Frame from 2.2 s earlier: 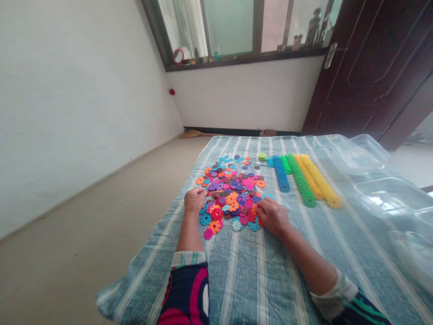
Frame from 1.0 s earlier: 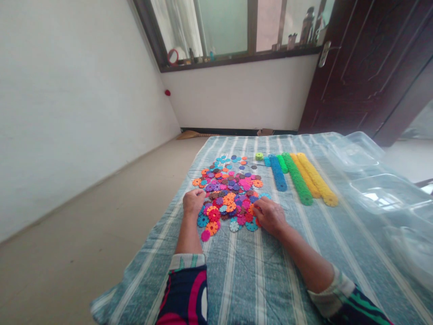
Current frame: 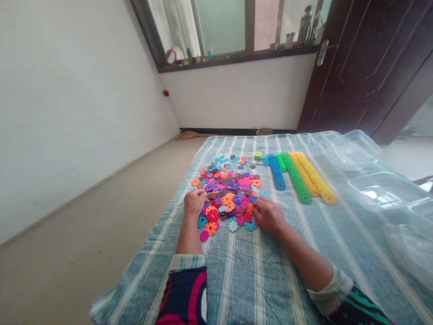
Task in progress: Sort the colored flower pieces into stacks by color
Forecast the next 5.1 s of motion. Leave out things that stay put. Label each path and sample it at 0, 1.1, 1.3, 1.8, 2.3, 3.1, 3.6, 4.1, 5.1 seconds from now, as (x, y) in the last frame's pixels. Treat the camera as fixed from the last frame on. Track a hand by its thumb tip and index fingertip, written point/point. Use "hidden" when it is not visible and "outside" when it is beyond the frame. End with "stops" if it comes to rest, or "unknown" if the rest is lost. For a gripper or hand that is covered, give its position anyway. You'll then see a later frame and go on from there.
left hand: (205, 193)/(207, 194) (205, 193)/(207, 193) (206, 193)/(207, 193) (205, 193)/(207, 193) (205, 193)/(207, 193) (206, 193)/(207, 192) (209, 193)/(211, 193) (213, 189)/(215, 191) (231, 204)/(231, 203)

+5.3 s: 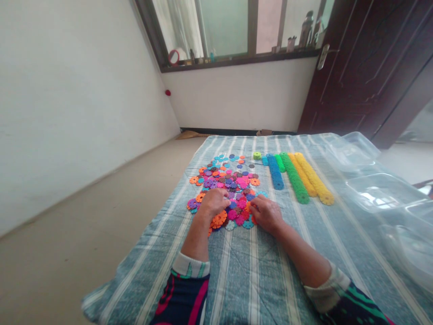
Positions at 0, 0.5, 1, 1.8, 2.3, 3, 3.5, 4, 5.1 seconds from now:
left hand: (227, 203)/(228, 199) (216, 204)/(217, 203) (209, 201)/(210, 201) (207, 195)/(207, 200) (214, 197)/(212, 198) (217, 204)/(219, 201) (214, 202)/(217, 198) (216, 199)/(218, 195) (219, 189)/(219, 188)
right hand: (252, 206)/(252, 209) (252, 206)/(252, 210) (252, 207)/(252, 210) (234, 226)/(232, 212) (232, 228)/(238, 227) (240, 216)/(244, 216) (250, 206)/(254, 201) (240, 217)/(241, 211) (232, 232)/(234, 230)

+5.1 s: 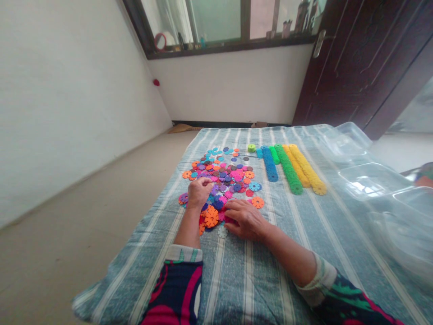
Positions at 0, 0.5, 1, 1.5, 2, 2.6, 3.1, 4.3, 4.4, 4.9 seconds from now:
left hand: (212, 184)/(212, 183) (184, 180)/(187, 179) (177, 186)/(180, 185) (182, 185)/(185, 185) (185, 185)/(187, 185) stops
right hand: (226, 226)/(228, 224) (225, 223)/(227, 221) (226, 205)/(226, 199) (227, 182)/(228, 179) (218, 188)/(218, 183) (231, 175)/(234, 176) (241, 165)/(241, 173) (213, 194)/(214, 193) (212, 193)/(213, 191) (196, 202)/(196, 190)

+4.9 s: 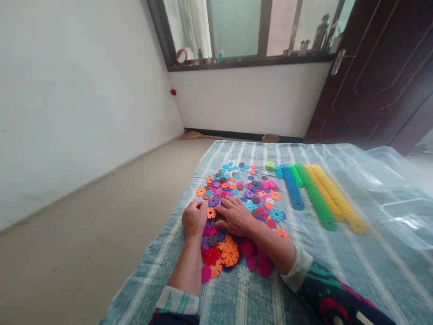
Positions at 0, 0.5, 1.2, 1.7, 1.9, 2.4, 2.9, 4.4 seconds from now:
turquoise flower piece: (256, 234) (256, 234) (256, 234) (256, 234) (256, 234) (250, 264) (246, 267) (258, 286)
right hand: (214, 226)/(214, 211) (240, 240)/(237, 228) (256, 253)/(251, 239) (281, 222)/(276, 215) (276, 225)/(271, 216) (252, 255)/(249, 244) (241, 227)/(237, 216) (233, 268)/(229, 256)

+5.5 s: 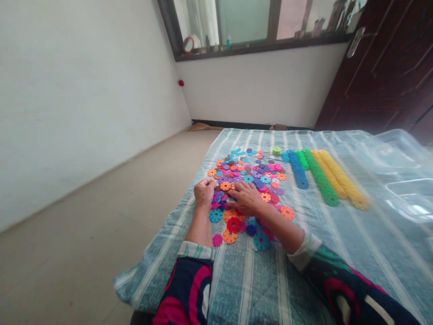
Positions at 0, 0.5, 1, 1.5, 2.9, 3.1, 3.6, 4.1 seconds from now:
left hand: (214, 182)/(216, 182) (215, 181)/(216, 182) (214, 180)/(214, 180) (215, 181)/(215, 181) (216, 182)/(217, 185) (216, 181)/(217, 184) (225, 198)/(220, 190) (219, 191)/(217, 185)
right hand: (227, 205)/(228, 196) (233, 216)/(237, 210) (242, 232)/(245, 223) (261, 223)/(260, 216) (265, 216)/(265, 215) stops

